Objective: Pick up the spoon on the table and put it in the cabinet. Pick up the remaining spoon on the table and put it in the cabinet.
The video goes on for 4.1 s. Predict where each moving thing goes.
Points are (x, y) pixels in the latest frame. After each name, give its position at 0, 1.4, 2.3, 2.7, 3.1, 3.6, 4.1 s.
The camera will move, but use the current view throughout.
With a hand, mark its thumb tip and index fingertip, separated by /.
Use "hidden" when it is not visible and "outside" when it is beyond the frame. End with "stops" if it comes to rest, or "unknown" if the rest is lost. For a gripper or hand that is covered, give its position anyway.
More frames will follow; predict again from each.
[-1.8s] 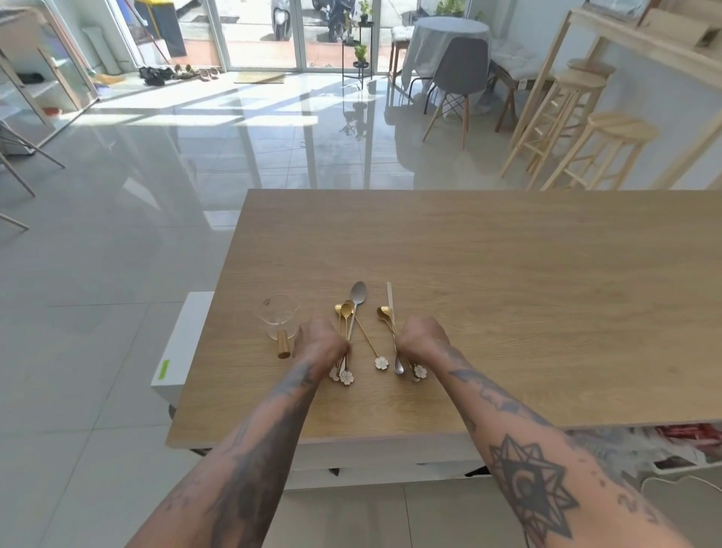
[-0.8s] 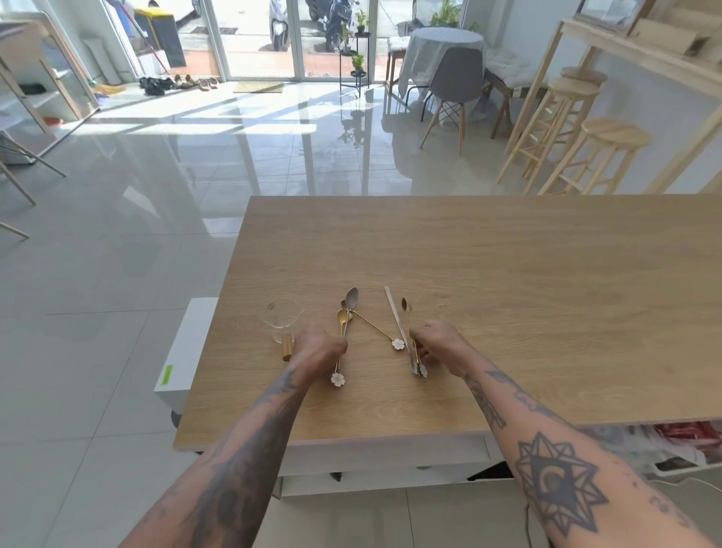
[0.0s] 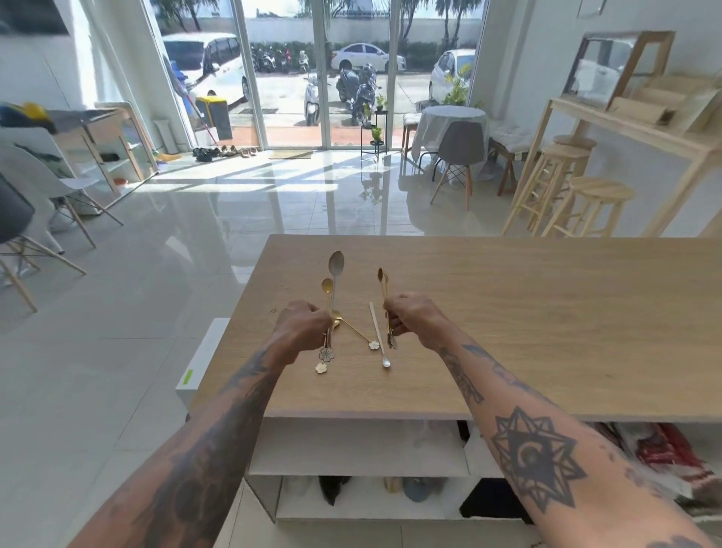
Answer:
bunch of silver and gold spoons: (331, 304) (270, 456) (285, 433) (283, 445) stops
pair of gold flower spoons: (387, 306) (295, 453) (300, 434) (295, 439) stops
left hand: (326, 321)/(328, 328) (269, 470)/(274, 473) (284, 435)/(274, 446) (286, 464)/(287, 475) (331, 356)/(329, 367) (350, 324)/(344, 325) (353, 329)/(353, 332)
right hand: (387, 306)/(385, 311) (293, 452)/(294, 457) (300, 425)/(303, 433) (305, 456)/(302, 469) (373, 341)/(370, 345) (377, 319)/(380, 321) (369, 324)/(374, 332)

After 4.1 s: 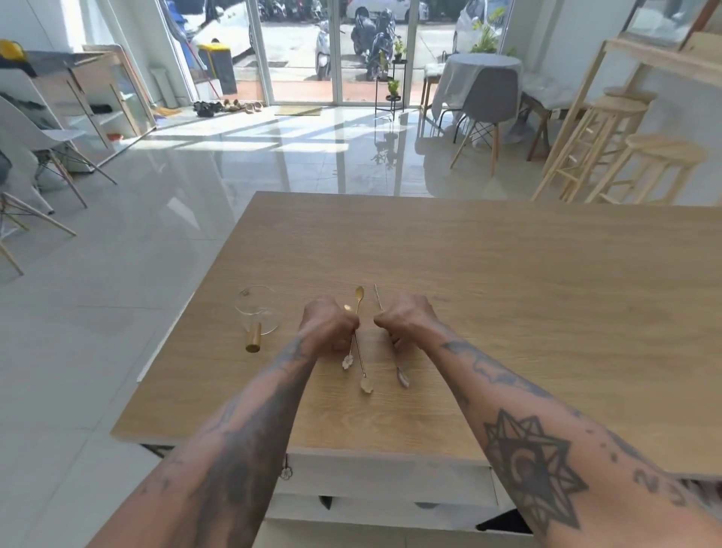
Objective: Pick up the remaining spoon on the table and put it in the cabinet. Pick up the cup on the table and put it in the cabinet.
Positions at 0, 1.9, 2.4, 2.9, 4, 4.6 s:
second pair of gold flower spoons: (355, 338) hidden (257, 462) stops
long thin silver spoon: (390, 336) hidden (295, 455) stops
glass cup with wooden handle: (257, 313) (257, 313) (257, 313) (257, 313) (259, 319) (260, 380)

